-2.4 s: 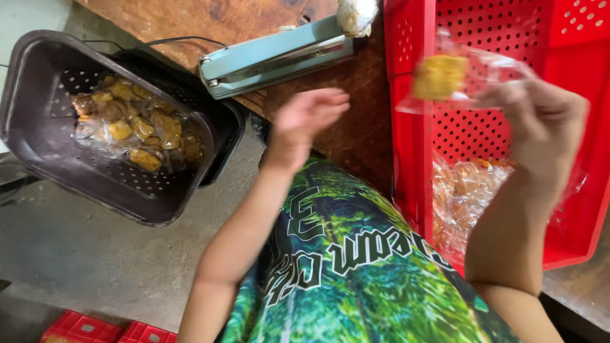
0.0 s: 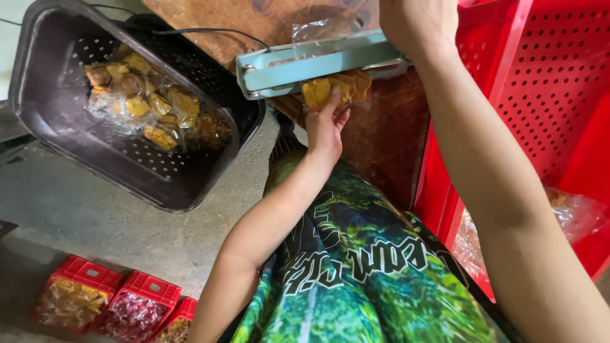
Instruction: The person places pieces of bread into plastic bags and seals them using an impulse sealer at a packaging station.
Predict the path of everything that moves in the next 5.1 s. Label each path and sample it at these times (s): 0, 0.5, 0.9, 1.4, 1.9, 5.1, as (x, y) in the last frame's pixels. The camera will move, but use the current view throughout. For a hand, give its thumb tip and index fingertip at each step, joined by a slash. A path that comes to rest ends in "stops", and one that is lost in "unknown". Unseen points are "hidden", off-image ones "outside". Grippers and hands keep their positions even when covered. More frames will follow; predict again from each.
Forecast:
clear bag of bread slices: (335, 90) (337, 82) (232, 146) (202, 134) stops
clear bag of bread slices: hidden hidden (558, 227) (570, 240) (581, 244) (402, 169)
left hand: (334, 92)/(330, 90) (340, 79)/(335, 81) (224, 159)/(234, 145) (256, 145)/(270, 128) (316, 156)/(325, 136) (398, 165)/(392, 134)

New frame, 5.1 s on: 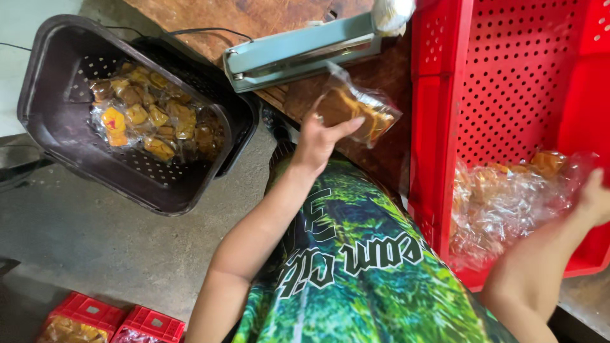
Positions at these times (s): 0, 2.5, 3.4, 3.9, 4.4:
clear bag of bread slices: (551, 166) (331, 73) (336, 110) (192, 145) (192, 145)
clear bag of bread slices: hidden (553, 154) (553, 154) (593, 128) (418, 141)
left hand: (361, 122)/(353, 96) (336, 68)/(338, 72) (343, 119)/(340, 110) (200, 128)/(206, 118) (415, 138)/(417, 125)

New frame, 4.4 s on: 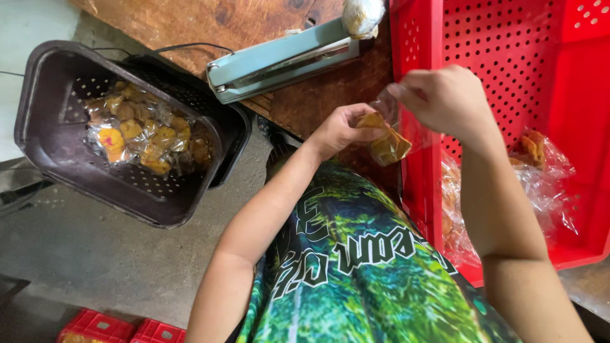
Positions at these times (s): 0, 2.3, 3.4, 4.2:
clear bag of bread slices: (384, 136) (177, 135) (160, 135) (160, 135)
clear bag of bread slices: (535, 149) (543, 152) (359, 115) (353, 120)
left hand: (380, 133)/(383, 121) (192, 146)/(198, 145) (368, 128)/(370, 107) (354, 114)/(357, 99)
right hand: (395, 91)/(413, 98) (568, 159)/(590, 161) (390, 113)/(396, 106) (386, 122)/(381, 117)

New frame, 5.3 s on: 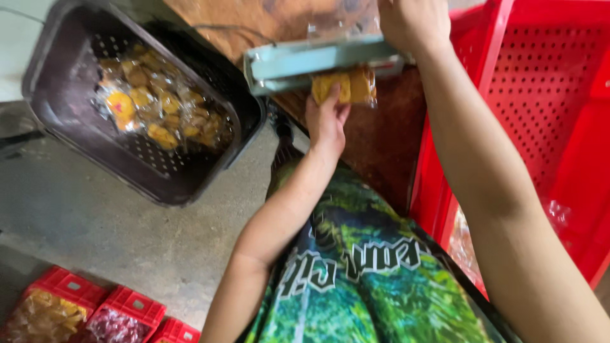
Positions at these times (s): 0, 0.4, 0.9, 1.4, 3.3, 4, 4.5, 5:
light blue impulse sealer: (324, 63) (331, 68) (326, 57) (333, 70) (332, 71) (341, 75) (347, 79) (347, 79)
clear bag of bread slices: (343, 88) (350, 92) (342, 76) (194, 113) (179, 112) (179, 112) (179, 112) hidden
clear bag of bread slices: hidden hidden hidden (527, 219) (349, 95) (348, 95) (373, 115) (189, 147)
left hand: (333, 84)/(325, 81) (340, 92)/(341, 89) (350, 72)/(336, 70) (199, 140)/(203, 136) (338, 93)/(329, 89) (349, 93)/(343, 89) (370, 119)/(361, 106) (207, 144)/(215, 142)
right hand: (388, 4)/(391, 1) (390, 8)/outside (407, 8)/(418, 5) (542, 229)/(559, 234) (392, 6)/(397, 5) unknown

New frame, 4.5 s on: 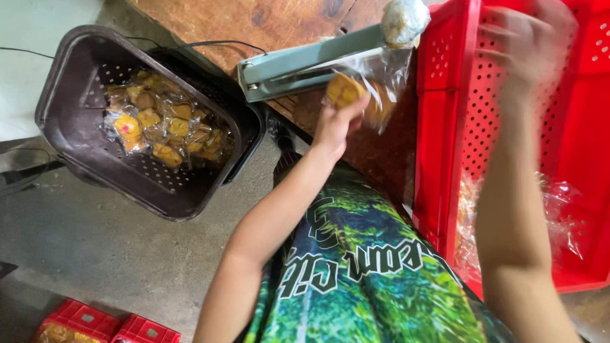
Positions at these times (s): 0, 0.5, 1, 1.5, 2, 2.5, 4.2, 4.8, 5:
light blue impulse sealer: (319, 61) (319, 61) (319, 61) (319, 61) (319, 61) (341, 58) (338, 61) stops
clear bag of bread slices: (360, 96) (188, 144) stops
clear bag of bread slices: hidden (530, 198) (539, 203) (438, 112) (389, 86) (353, 80) (350, 81) stops
left hand: (358, 101)/(349, 91) (207, 140)/(215, 139) (298, 117)/(301, 110) (446, 122)/(449, 81) (388, 84)/(381, 80) (349, 78)/(346, 77) (346, 84)/(346, 85) (343, 87)/(347, 88) (338, 85)/(344, 88)
right hand: (499, 48)/(518, 18) (553, 192)/(559, 201) (587, 202)/(587, 201) (511, 96)/(519, 96) unknown

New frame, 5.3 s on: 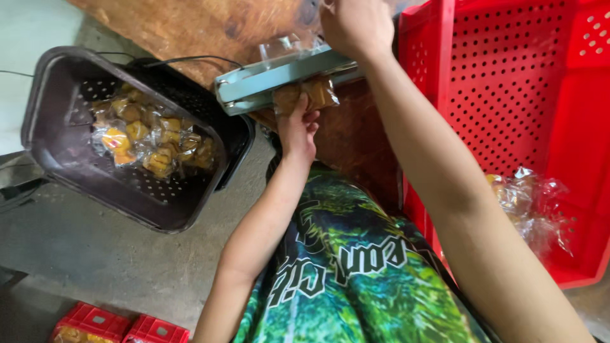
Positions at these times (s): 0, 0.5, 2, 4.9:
clear bag of bread slices: (305, 95) (340, 133) (154, 178) (154, 178)
clear bag of bread slices: hidden (500, 197) (369, 149) (303, 99)
left hand: (302, 99)/(302, 98) (340, 136)/(337, 128) (374, 150)/(379, 135) (313, 96)/(306, 90)

